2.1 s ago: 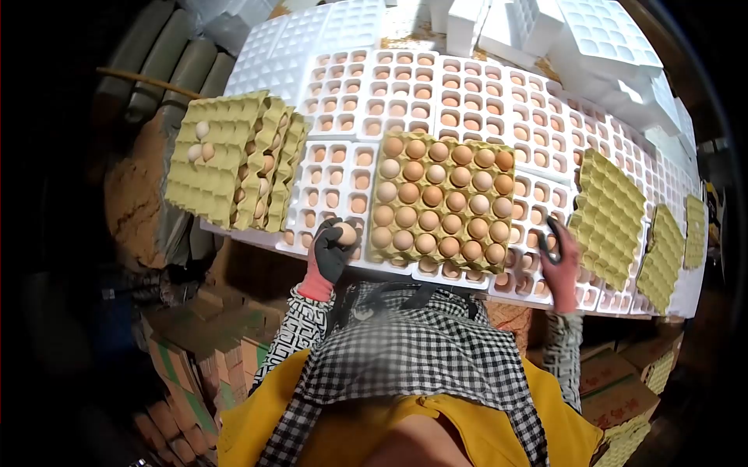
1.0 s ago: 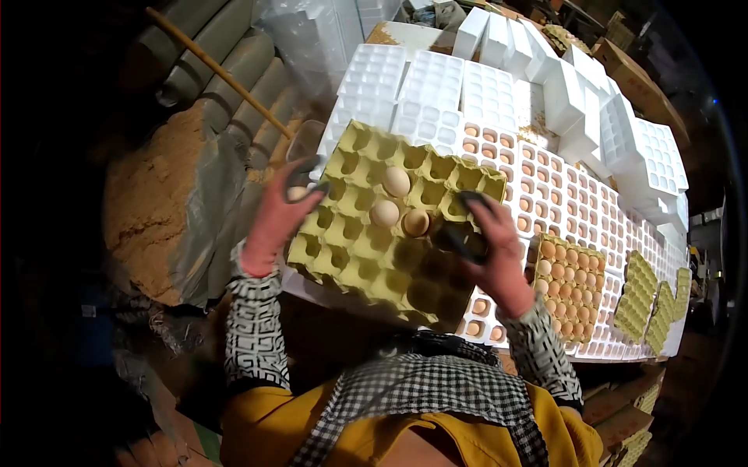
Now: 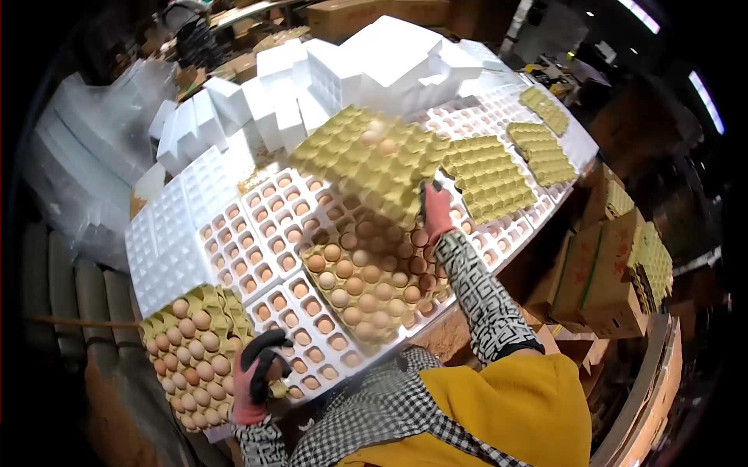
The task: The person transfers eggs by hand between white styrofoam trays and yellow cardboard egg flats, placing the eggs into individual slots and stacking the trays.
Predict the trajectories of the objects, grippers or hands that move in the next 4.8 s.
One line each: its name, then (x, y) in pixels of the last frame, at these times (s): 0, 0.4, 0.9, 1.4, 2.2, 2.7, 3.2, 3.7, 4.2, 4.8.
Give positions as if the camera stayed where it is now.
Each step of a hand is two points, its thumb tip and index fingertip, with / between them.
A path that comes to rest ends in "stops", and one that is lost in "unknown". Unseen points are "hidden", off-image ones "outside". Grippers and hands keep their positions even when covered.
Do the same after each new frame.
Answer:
yellow cardboard flat with three eggs: (372, 161) (396, 157) stops
pale egg: (273, 369) (316, 287) hidden hidden hidden hidden hidden hidden hidden hidden
left hand: (271, 348)/(282, 335) (330, 287)/(319, 272) (321, 273)/(307, 250) (312, 240)/(306, 225) (163, 264)/(162, 262) (162, 250)/(160, 245) (144, 327)/(144, 303) (133, 349)/(132, 327) (187, 341)/(178, 316) (140, 356)/(130, 337)
right hand: (425, 183)/(421, 188) (426, 181)/(429, 171) (396, 194)/(383, 181) (378, 192)/(364, 188) (235, 242)/(237, 232) (170, 255)/(168, 241) (169, 298)/(154, 284) (153, 276)/(148, 275) (202, 331)/(194, 313) (157, 338)/(148, 322)

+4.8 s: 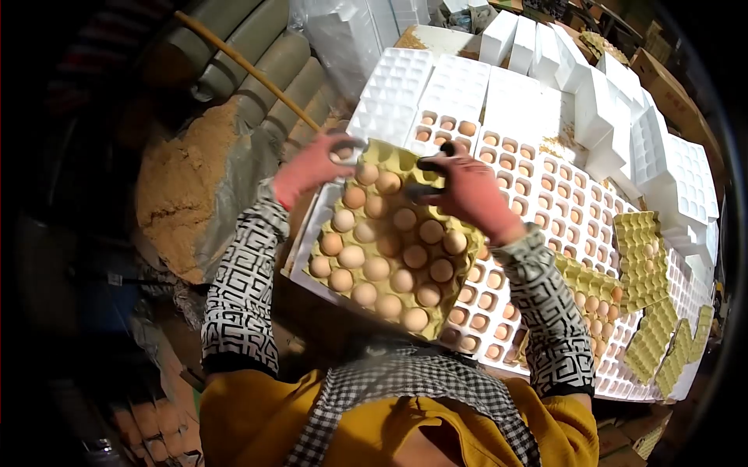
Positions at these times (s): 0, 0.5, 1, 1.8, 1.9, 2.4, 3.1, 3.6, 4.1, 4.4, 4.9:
dark brown egg: (389, 245) (389, 245) (389, 245) (389, 245) (389, 245) (389, 245) (389, 245) (397, 146) (380, 146) stops
left hand: (355, 172)/(362, 144) (333, 135)/(334, 111) (349, 92)/(348, 84) (335, 135)/(346, 127) (326, 150)/(339, 138) (347, 193)/(349, 173) (337, 184)/(352, 170) (325, 134)/(320, 125) (332, 130)/(325, 117) (346, 145)/(343, 133) (329, 230)/(346, 207)
right hand: (420, 190)/(422, 163) (401, 141)/(414, 130) (384, 120)/(394, 108) (466, 144)/(467, 133) (466, 146)/(468, 134) (376, 218)/(367, 187) (426, 205)/(415, 174) (388, 150)/(391, 125) (371, 145)/(368, 137) (379, 162)/(367, 151) (420, 153)/(422, 123)

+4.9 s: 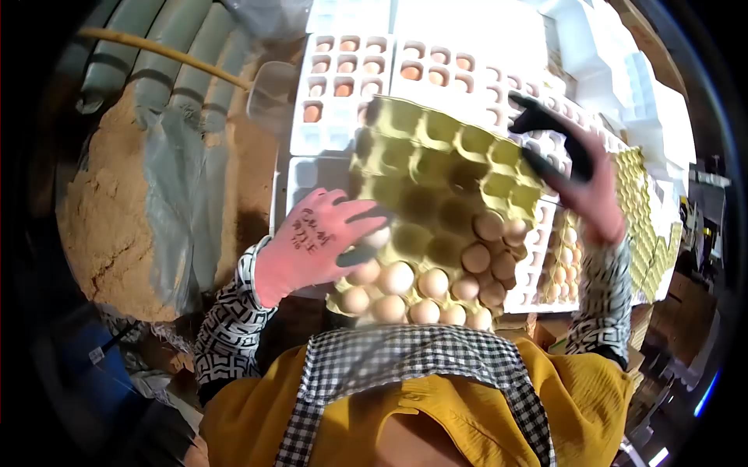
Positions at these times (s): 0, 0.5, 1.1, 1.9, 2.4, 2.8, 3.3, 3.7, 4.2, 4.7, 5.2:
left hand: (361, 259)/(379, 221) (476, 278)/(479, 248) (469, 305)/(491, 261) (323, 155)/(305, 123) (240, 182)/(235, 167) (299, 187)/(286, 158) (245, 230)/(231, 221) (308, 206)/(289, 183) (345, 315)/(351, 270) (366, 347)/(365, 300) (305, 357)/(299, 291)
right hand: (522, 153)/(522, 103) (593, 250)/(589, 229) (577, 274)/(564, 246) (331, 95)/(322, 70) (318, 149)/(298, 155) (278, 145)/(273, 148) (291, 216)/(273, 207) (331, 183)/(334, 173) (425, 307)/(415, 258) (526, 322)/(509, 259) (524, 334)/(501, 277)

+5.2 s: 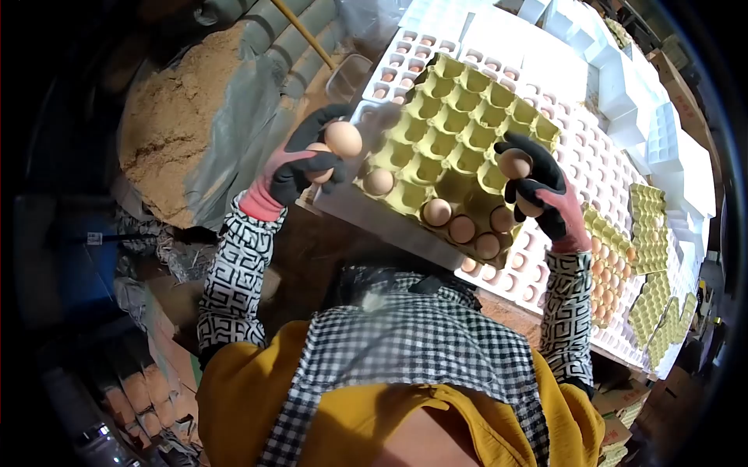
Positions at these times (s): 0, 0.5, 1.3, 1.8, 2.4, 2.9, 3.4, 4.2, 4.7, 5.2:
yellow cardboard egg flat: (458, 158) (458, 158) (458, 158) (458, 158) (458, 158) (458, 158) (458, 158) (470, 173) (550, 185) (678, 321)
left hand: (327, 158)/(346, 123) (325, 144)/(332, 110) (337, 186)/(344, 165) (296, 184)/(290, 163) (333, 183)/(339, 145) (452, 245)/(482, 214) (324, 191)/(352, 169) (349, 165)/(362, 164) (366, 140)/(375, 123) (383, 142)/(372, 126)
right hand: (527, 190)/(506, 148) (403, 268)/(417, 223) (362, 143)/(364, 140) (354, 190)/(361, 181) (473, 194)/(484, 156) (499, 227)/(519, 220) (491, 266)/(508, 238) (386, 266)/(383, 244) (537, 277)/(562, 255) (652, 355)/(664, 342)

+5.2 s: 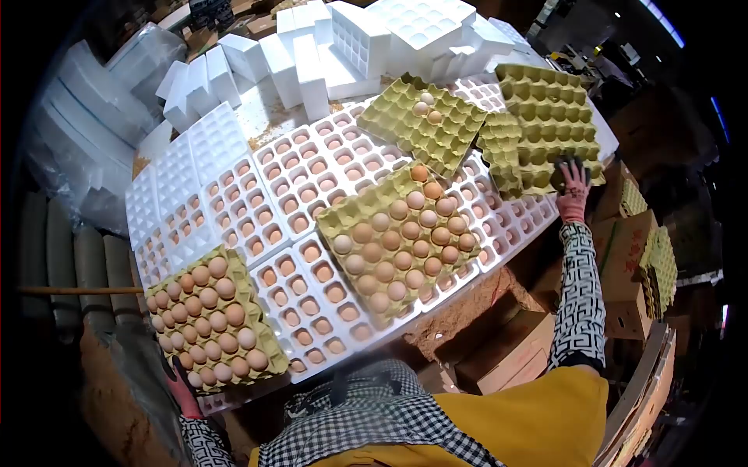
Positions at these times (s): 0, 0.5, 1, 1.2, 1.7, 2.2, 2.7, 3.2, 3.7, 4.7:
yellow cardboard flat with three eggs: (422, 123) (419, 123) (413, 113) (411, 107) stops
yellow cardboard egg flat: (549, 126) (515, 142) stops
stack of filled yellow egg flats: (213, 321) (213, 321) (213, 321) (219, 330) (211, 323) (331, 263) (410, 235) stops
left hand: (173, 361)/(164, 355) (171, 363)/(167, 356) (173, 370)/(169, 366) (162, 371)/(170, 363) (162, 353)/(173, 339) (249, 329)/(273, 301) (315, 260)/(297, 240) (312, 215)/(302, 184) (344, 220)/(332, 186) (191, 270)/(174, 260)
right hand: (566, 186)/(560, 162) (458, 150)/(459, 153) (447, 140)/(451, 142) (335, 212)/(327, 213) (238, 304)/(235, 299) (429, 209)/(408, 200) (475, 141)/(469, 113) (394, 134)/(385, 129) (410, 176)/(388, 159) (221, 200)/(223, 207)

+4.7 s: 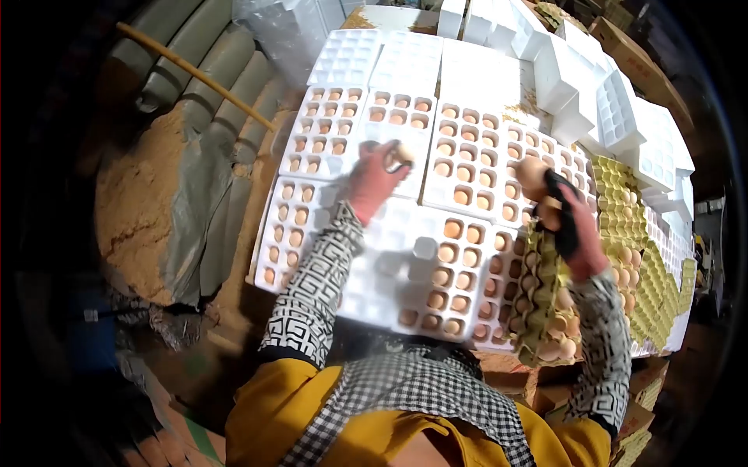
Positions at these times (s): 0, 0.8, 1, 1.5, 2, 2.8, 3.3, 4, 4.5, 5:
left hand: (406, 168)/(394, 142) (385, 127)/(386, 113) (468, 163)/(476, 143) (614, 299)/(627, 282) (621, 294)/(624, 270) (550, 269)/(544, 234) (345, 180)/(333, 152) (330, 198)/(332, 179) (579, 323)/(589, 300) (575, 311)/(580, 285)
right hand: (556, 179)/(540, 177) (425, 188)/(436, 150) (638, 260)/(650, 243) (620, 266)/(634, 251) (642, 260)/(645, 263) (642, 293)/(653, 283) (389, 193)/(406, 172) (372, 255)/(385, 213) (610, 321)/(622, 296) (628, 313)/(633, 290)

